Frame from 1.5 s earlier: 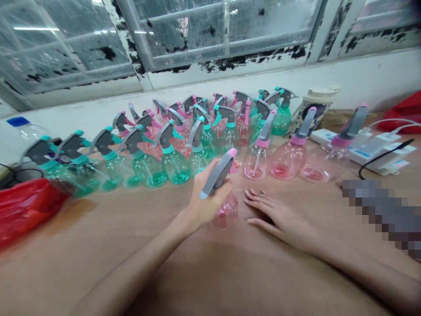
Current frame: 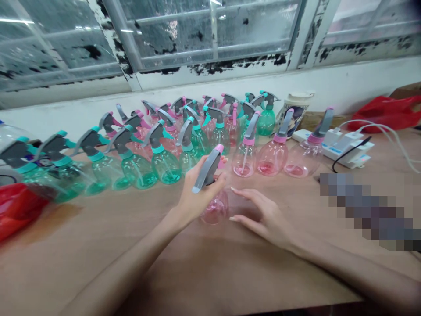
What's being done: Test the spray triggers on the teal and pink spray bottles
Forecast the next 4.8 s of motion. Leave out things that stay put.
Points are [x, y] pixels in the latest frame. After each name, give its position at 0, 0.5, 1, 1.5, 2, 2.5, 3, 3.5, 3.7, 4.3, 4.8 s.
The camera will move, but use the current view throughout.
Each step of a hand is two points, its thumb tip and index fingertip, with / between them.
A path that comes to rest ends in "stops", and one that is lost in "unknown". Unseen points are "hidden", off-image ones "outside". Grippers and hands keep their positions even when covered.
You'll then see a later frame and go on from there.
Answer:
pink spray bottle with grey head: [213, 189] [212, 192] [217, 165] [218, 147] stops
pink spray bottle with grey head: [247, 149] [247, 149] [247, 149] [247, 149] [247, 149] [253, 146] [261, 187] [227, 218] [228, 212] [236, 188] [240, 182]
left hand: [224, 175]/[224, 165] [224, 191]/[216, 160] [174, 240]/[177, 219] [174, 239]/[178, 219] [192, 233]/[197, 213] [225, 201]/[225, 191] [260, 184]/[246, 158] [224, 195]/[225, 187] [225, 195]/[228, 189] [236, 181]/[238, 181] [237, 183]/[237, 182]
right hand: [236, 218]/[232, 191] [206, 209]/[210, 184] [209, 172]/[224, 156] [210, 162]/[223, 150] [245, 155]/[251, 149] [239, 155]/[251, 146] [235, 203]/[244, 188] [242, 202]/[239, 194] [243, 205]/[239, 194] stops

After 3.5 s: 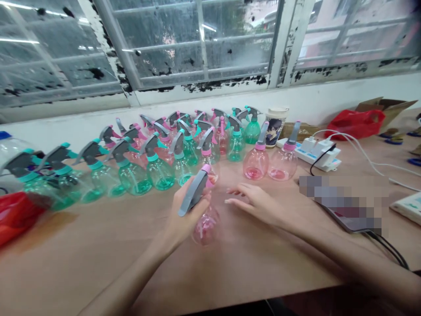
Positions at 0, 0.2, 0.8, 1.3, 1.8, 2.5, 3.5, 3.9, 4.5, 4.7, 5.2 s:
pink spray bottle with grey head: [203, 209] [204, 204] [212, 188] stops
left hand: [209, 196]/[211, 189] [210, 196]/[213, 191] [220, 184]/[222, 184] [221, 186]/[220, 184] [222, 186]/[228, 177] [221, 183]/[222, 183] [222, 183]/[224, 180] [221, 186]/[226, 178] stops
right hand: [229, 204]/[227, 198] [231, 208]/[228, 198] [230, 209]/[226, 198] [233, 210]/[227, 197] [233, 210]/[228, 197] stops

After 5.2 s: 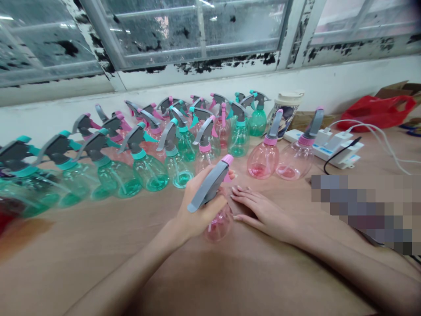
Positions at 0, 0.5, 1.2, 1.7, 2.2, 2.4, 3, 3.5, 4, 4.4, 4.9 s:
pink spray bottle with grey head: [215, 202] [215, 202] [216, 200] [216, 200] [216, 201] [216, 201] [228, 207] [243, 173] [236, 152] stops
left hand: [223, 195]/[228, 183] [224, 190]/[224, 191] [223, 191]/[228, 179] [224, 188]/[230, 181] [225, 188]/[223, 188] [225, 188]/[228, 181] [244, 191]/[239, 173] [236, 218]/[221, 182] [220, 226]/[219, 206] [226, 224]/[228, 208] [242, 216]/[245, 203]
right hand: [236, 219]/[229, 198] [236, 220]/[229, 197] [236, 219]/[230, 198] [236, 220]/[229, 198] [236, 225]/[229, 202] [238, 232]/[227, 201] [218, 248]/[221, 195] [236, 187]/[246, 163] [228, 166]/[240, 152] [241, 162]/[249, 147] [257, 157]/[272, 139]

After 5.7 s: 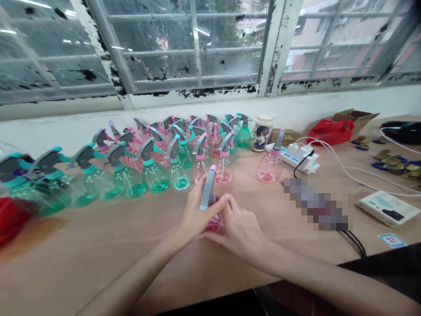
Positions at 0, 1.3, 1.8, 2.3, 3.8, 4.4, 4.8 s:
pink spray bottle with grey head: [212, 203] [196, 201] stops
left hand: [226, 195]/[220, 176] [202, 195]/[202, 193] unknown
right hand: [201, 230]/[216, 204] [217, 212]/[213, 200] [218, 215]/[213, 200] stops

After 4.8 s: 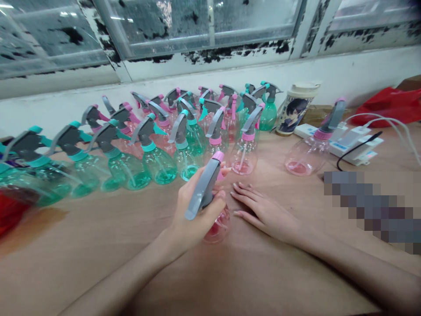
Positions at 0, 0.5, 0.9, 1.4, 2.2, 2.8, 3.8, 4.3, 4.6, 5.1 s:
pink spray bottle with grey head: [212, 202] [209, 203] [211, 202] [211, 202] [209, 202] [210, 201] [208, 203] [210, 203] [232, 203] [286, 177]
left hand: [221, 193]/[223, 180] [220, 193]/[220, 186] [220, 193]/[224, 184] [220, 194]/[225, 184] [221, 192]/[220, 188] [219, 190]/[223, 180] [222, 189]/[221, 190] [229, 192]/[224, 176] [253, 197]/[244, 169] [291, 193]/[273, 153]
right hand: [237, 214]/[229, 194] [236, 214]/[229, 194] [237, 214]/[229, 194] [237, 214]/[230, 194] [236, 214]/[231, 194] [237, 214]/[231, 194] [237, 214]/[229, 194] [236, 232]/[229, 194] [230, 254]/[229, 201] [281, 196]/[285, 170]

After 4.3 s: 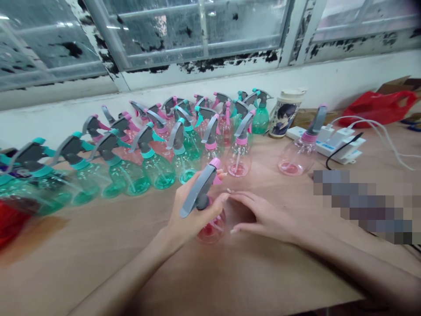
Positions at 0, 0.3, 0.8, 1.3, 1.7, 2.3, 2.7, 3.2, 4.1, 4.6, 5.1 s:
pink spray bottle with grey head: [207, 205] [228, 203] [278, 177] [271, 149] [268, 145] stops
pink spray bottle with grey head: [301, 148] [301, 148] [301, 148] [301, 148] [301, 148] [301, 148] [300, 155] [243, 208] [203, 217] [210, 209] [216, 202]
left hand: [224, 194]/[220, 179] [247, 198]/[237, 172] [281, 192]/[263, 157] [234, 206]/[232, 193] [255, 217]/[260, 203] [263, 213]/[268, 201] [270, 215]/[275, 209] [261, 212]/[245, 174] [214, 208]/[214, 184] unknown
right hand: [233, 232]/[226, 196] [227, 252]/[225, 203] [274, 196]/[276, 171] [269, 161]/[275, 149] [264, 156]/[272, 145] [306, 145]/[315, 129] [297, 158]/[303, 149] [234, 239]/[243, 214] [239, 208]/[234, 194] [241, 209]/[233, 195] [243, 210]/[235, 196]

